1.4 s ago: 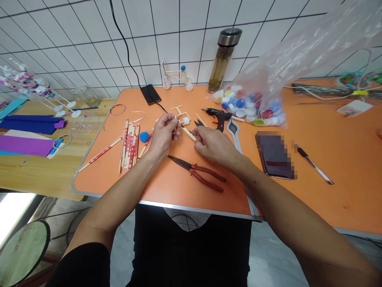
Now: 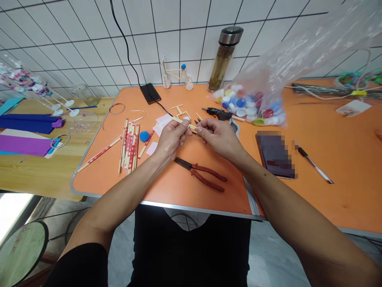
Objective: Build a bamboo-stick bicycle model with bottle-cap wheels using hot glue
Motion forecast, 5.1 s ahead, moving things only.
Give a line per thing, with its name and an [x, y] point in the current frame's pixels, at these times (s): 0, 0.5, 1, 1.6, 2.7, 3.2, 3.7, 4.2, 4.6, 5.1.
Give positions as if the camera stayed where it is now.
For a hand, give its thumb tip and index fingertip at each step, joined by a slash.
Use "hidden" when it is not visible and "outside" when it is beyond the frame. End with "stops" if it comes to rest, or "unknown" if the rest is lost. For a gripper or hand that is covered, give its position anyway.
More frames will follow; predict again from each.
short bamboo stick (crosspiece): hidden hidden hidden hidden [204, 124] [205, 124] [200, 131] [202, 131] [207, 123] [206, 122]
right hand: [196, 129]/[196, 132] [194, 126]/[198, 125] [193, 129]/[194, 129] [190, 130]/[192, 135] [199, 119]/[208, 116] [204, 120]/[208, 116] [199, 128]/[200, 125] [199, 127]/[201, 125] [203, 115]/[210, 116] [201, 115]/[211, 116]

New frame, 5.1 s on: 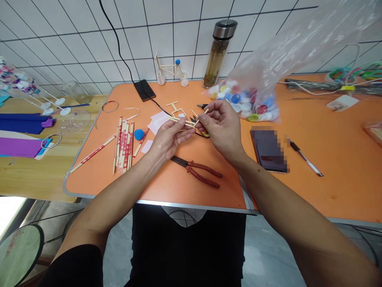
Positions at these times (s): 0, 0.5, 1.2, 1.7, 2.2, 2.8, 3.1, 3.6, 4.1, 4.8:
right hand: [195, 112]/[206, 112] [193, 114]/[206, 112] [194, 115]/[206, 110] [194, 116]/[205, 110] [195, 115]/[206, 109] [194, 116]/[205, 109] [194, 115]/[205, 109] [194, 115]/[205, 109] [191, 116]/[197, 119] [187, 121]/[195, 122]

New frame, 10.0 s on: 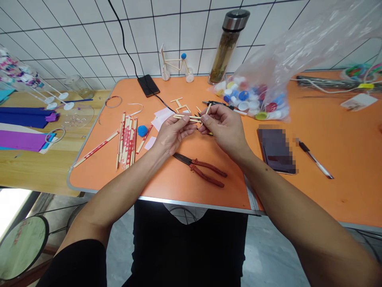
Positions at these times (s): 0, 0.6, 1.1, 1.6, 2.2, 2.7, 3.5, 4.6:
short bamboo stick (crosspiece): [206, 115] [205, 115] [206, 115] [206, 114] [206, 114] [207, 114] [210, 111] [213, 108]
thin bamboo stick: [188, 116] [186, 115] [187, 116] [187, 115] [188, 115] [188, 115] [194, 111] [195, 110]
left hand: [192, 114]/[190, 117] [187, 113]/[188, 113] [193, 114]/[191, 116] [194, 113]/[190, 116] [195, 113]/[192, 116] [195, 113]/[192, 117] [186, 106]/[185, 109] [185, 107]/[183, 112]
right hand: [197, 113]/[203, 117] [198, 114]/[202, 118] [196, 114]/[202, 119] [196, 114]/[201, 119] [195, 114]/[202, 119] [195, 114]/[204, 119] [200, 110]/[208, 116] [202, 108]/[209, 115]

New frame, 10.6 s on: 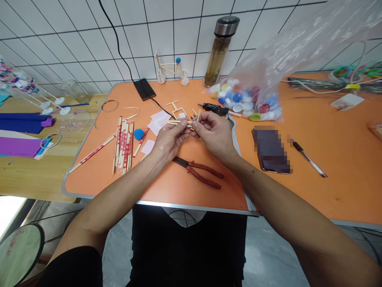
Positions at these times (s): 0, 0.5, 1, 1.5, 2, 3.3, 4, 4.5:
right hand: [187, 121]/[194, 124] [186, 122]/[194, 126] [195, 117]/[193, 119] [192, 118]/[194, 124] [193, 119]/[195, 123] [191, 119]/[196, 124] [187, 123]/[195, 127] [188, 126]/[194, 126]

